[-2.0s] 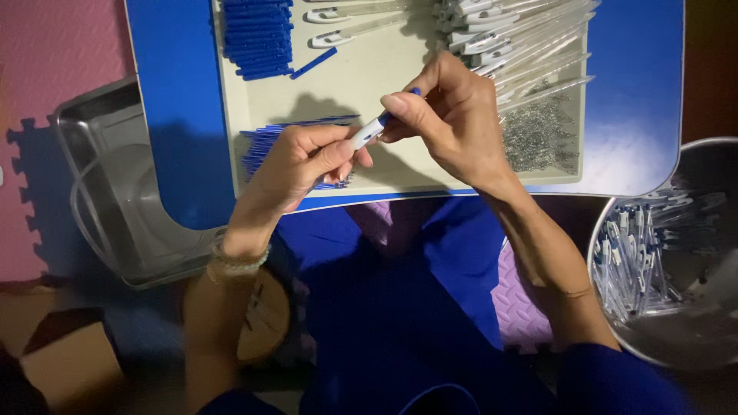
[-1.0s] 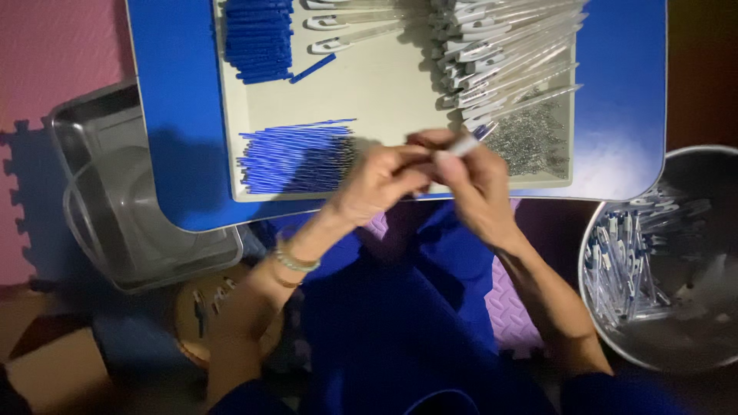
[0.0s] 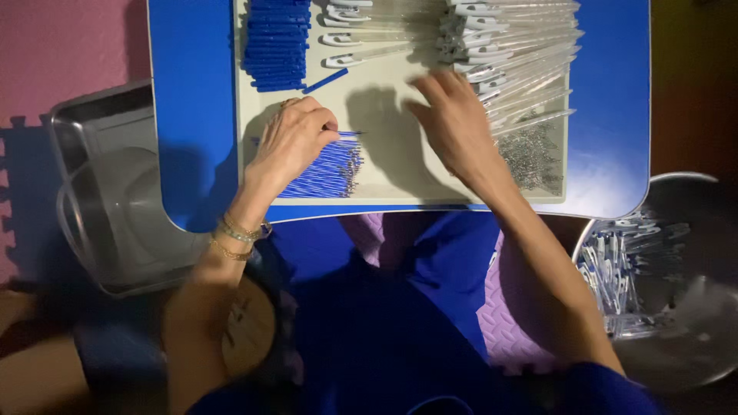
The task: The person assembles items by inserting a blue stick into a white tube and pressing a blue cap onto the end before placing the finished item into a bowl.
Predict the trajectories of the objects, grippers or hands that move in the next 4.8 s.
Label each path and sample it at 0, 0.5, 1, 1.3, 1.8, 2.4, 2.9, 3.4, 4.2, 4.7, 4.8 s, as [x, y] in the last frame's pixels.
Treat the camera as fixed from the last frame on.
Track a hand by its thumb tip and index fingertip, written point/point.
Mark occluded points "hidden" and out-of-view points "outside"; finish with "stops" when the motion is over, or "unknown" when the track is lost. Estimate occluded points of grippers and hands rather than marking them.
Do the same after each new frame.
clear pen barrel with white clip: [371, 55] [361, 70] [373, 79] stops
thin blue ink refill: [338, 134] [329, 122] [341, 133] [355, 141] [360, 146] [373, 145] [362, 137] [370, 139] [388, 149] [385, 153] [387, 157]
small metal spring: hidden hidden hidden hidden [409, 145] [395, 147] [390, 144] [401, 146] [419, 148] [414, 154] [407, 153]
left hand: [334, 133]/[331, 132] [327, 126]/[322, 124] [339, 135]/[340, 129] [355, 140]/[362, 134] [362, 145]/[371, 140] [393, 150]/[391, 144] [390, 146]/[387, 136] [391, 153]/[391, 129] [387, 153]/[401, 148] [388, 157]/[398, 154] [391, 163]/[399, 159]
right hand: [405, 102]/[410, 83] [383, 62]/[378, 58] [482, 161]/[481, 147] [477, 171]/[461, 165] [417, 152]/[421, 142] [398, 156]/[398, 152] [391, 145]/[390, 141] [419, 125]/[425, 119] [431, 148]/[429, 145] [421, 155]/[421, 153] [411, 160]/[409, 154]

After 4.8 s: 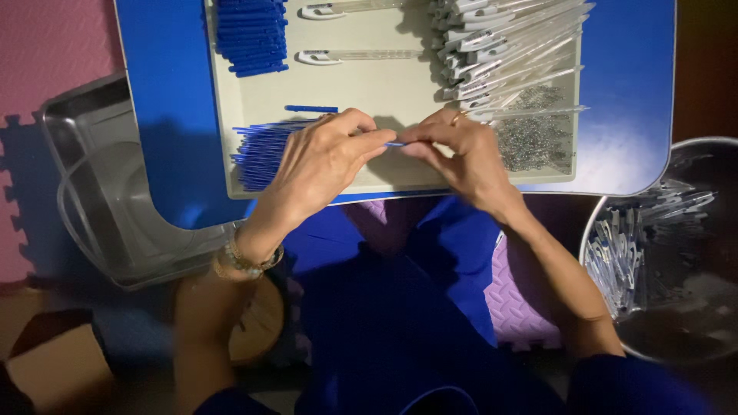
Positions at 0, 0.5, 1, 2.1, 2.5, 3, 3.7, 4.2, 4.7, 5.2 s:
clear pen barrel with white clip: [359, 55] [359, 55] [345, 55] [275, 98] [278, 102] [325, 98] [357, 145] [357, 158] [367, 161] [367, 164]
blue pen plunger cap: [311, 108] [311, 108] [311, 108] [319, 91] [321, 86] [380, 97] [428, 102] [424, 119] stops
thin blue ink refill: [376, 143] [308, 118] [206, 74] [164, 18] hidden hidden hidden hidden hidden hidden
small metal spring: [398, 136] [356, 132] [276, 89] hidden hidden hidden hidden hidden hidden hidden
left hand: [380, 149]/[390, 143] [343, 124]/[346, 101] [244, 73]/[246, 58] [268, 82]/[233, 43] [282, 92]/[255, 33] [344, 104]/[344, 78] [367, 144]/[383, 116] [378, 164]/[397, 121] [377, 158]/[403, 129] [383, 156]/[408, 131]
right hand: [402, 144]/[400, 138] [364, 136]/[364, 133] [373, 61]/[352, 43] [309, 96]/[306, 87] [326, 90]/[325, 82] [370, 105]/[375, 84] [440, 96]/[445, 82] [426, 122]/[426, 95] [415, 127]/[416, 113] [413, 121]/[418, 109]

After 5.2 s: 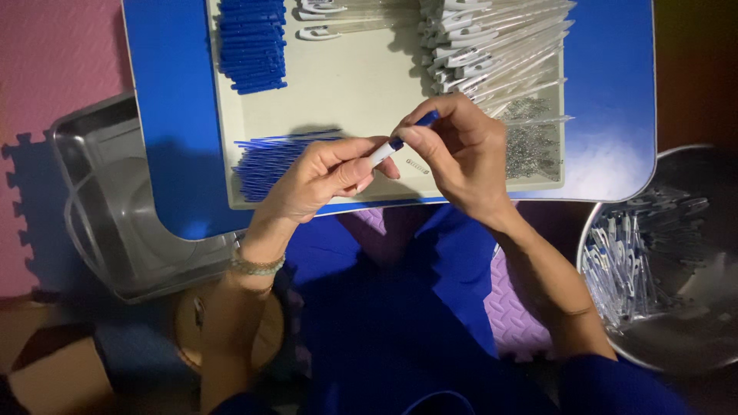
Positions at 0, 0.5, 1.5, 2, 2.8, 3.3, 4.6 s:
clear pen barrel with white clip: [360, 169] [357, 170] [359, 166] [367, 164] [367, 166] [370, 168] [371, 154]
left hand: [374, 162]/[399, 139] [370, 160]/[396, 141] [370, 154]/[399, 137] [381, 147]/[403, 135] [369, 149]/[388, 157] [376, 161]/[395, 146] [376, 153]/[399, 125]
right hand: [402, 129]/[407, 118] [397, 125]/[406, 119] [392, 130]/[420, 100] [397, 127]/[404, 112] [410, 126]/[399, 116] stops

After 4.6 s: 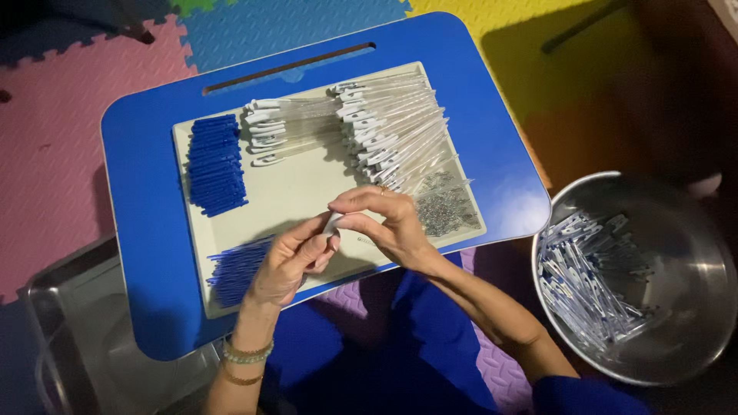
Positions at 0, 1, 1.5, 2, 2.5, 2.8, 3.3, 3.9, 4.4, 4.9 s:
clear pen barrel with white clip: [321, 240] [326, 245] [324, 251] [326, 261] [323, 261] [319, 262] [303, 268] [304, 270] [306, 265] [310, 260]
blue pen plunger cap: hidden [360, 201] [367, 194] [370, 203] [363, 208] [360, 203] [350, 196] [347, 197] [338, 204] [341, 209]
thin blue ink refill: hidden hidden [349, 220] [349, 236] [343, 233] [340, 231] [320, 225] [323, 227] hidden hidden
left hand: [324, 238]/[338, 213] [331, 246]/[347, 214] [329, 250]/[345, 215] [328, 258]/[349, 231] [331, 257]/[343, 224] [327, 255]/[339, 226] [311, 255]/[319, 231] [312, 258]/[321, 233] [315, 258]/[323, 232] [317, 254]/[327, 227]
right hand: [336, 224]/[333, 209] [367, 171]/[372, 175] [381, 165]/[386, 167] [377, 181]/[382, 178] [364, 192]/[376, 185] [367, 184]/[376, 179] [360, 169]/[362, 172] [350, 179]/[360, 181] [345, 193]/[341, 185] [345, 200]/[347, 192]

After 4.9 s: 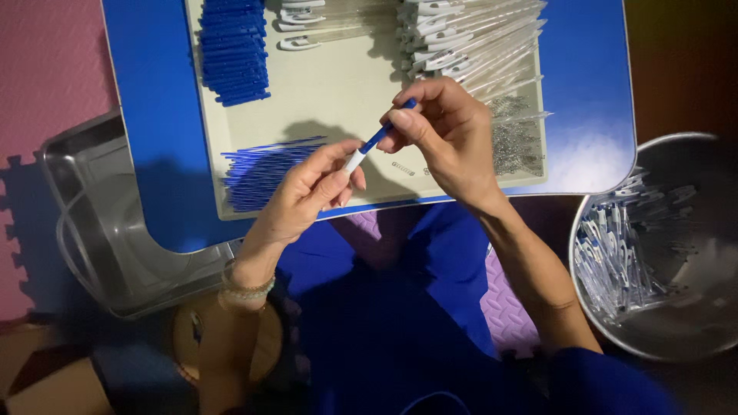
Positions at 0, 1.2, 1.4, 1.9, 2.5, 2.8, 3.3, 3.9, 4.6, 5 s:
clear pen barrel with white clip: [337, 182] [350, 173] [356, 175] [355, 179] [358, 178] [360, 173] stops
blue pen plunger cap: [387, 127] [373, 140] [382, 143] [384, 146] [386, 143] [387, 141] [388, 139] [390, 142] [391, 133] [392, 128]
left hand: [346, 176]/[361, 145] [355, 163]/[370, 145] [363, 166]/[380, 148] [363, 166]/[383, 154] [371, 165]/[384, 151] [383, 172]/[385, 149] [362, 152]/[377, 157] [368, 161]/[380, 153] stops
right hand: [396, 116]/[400, 105] [376, 155]/[368, 138] [387, 144]/[385, 134] [386, 145]/[382, 139] [386, 139]/[388, 134] [381, 146]/[395, 141] [389, 135]/[393, 126] [394, 137]/[387, 136] [382, 142]/[385, 123] [393, 133]/[386, 115]

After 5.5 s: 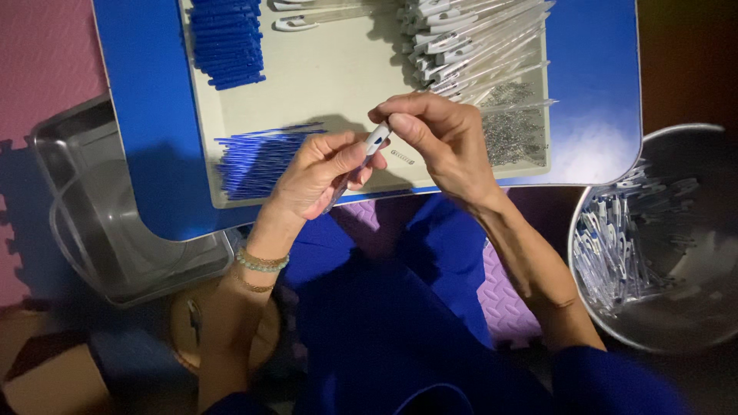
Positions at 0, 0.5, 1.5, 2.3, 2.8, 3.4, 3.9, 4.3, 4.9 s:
clear pen barrel with white clip: [360, 161] [359, 168] [365, 160] [366, 155] [365, 171] [356, 178] [353, 182] [353, 182] [345, 181]
blue pen plunger cap: [390, 121] hidden hidden hidden [435, 110] [422, 121] [426, 121] [432, 121] [442, 110]
thin blue ink refill: hidden hidden hidden hidden [400, 139] [385, 149] [384, 155] [386, 156] [379, 153]
left hand: [365, 147]/[379, 149] [369, 156]/[382, 145] [380, 158]/[386, 137] [369, 150]/[383, 144] [367, 175]/[389, 139] [358, 171]/[382, 144] [360, 175]/[383, 153] [359, 176]/[383, 155] [350, 175]/[373, 154]
right hand: [391, 120]/[383, 109] [386, 133]/[391, 120] [391, 126]/[403, 115] [397, 128]/[395, 113] [470, 66]/[469, 80] [431, 108]/[423, 98] [430, 109]/[433, 103] [442, 106]/[443, 95] [449, 95]/[447, 100]

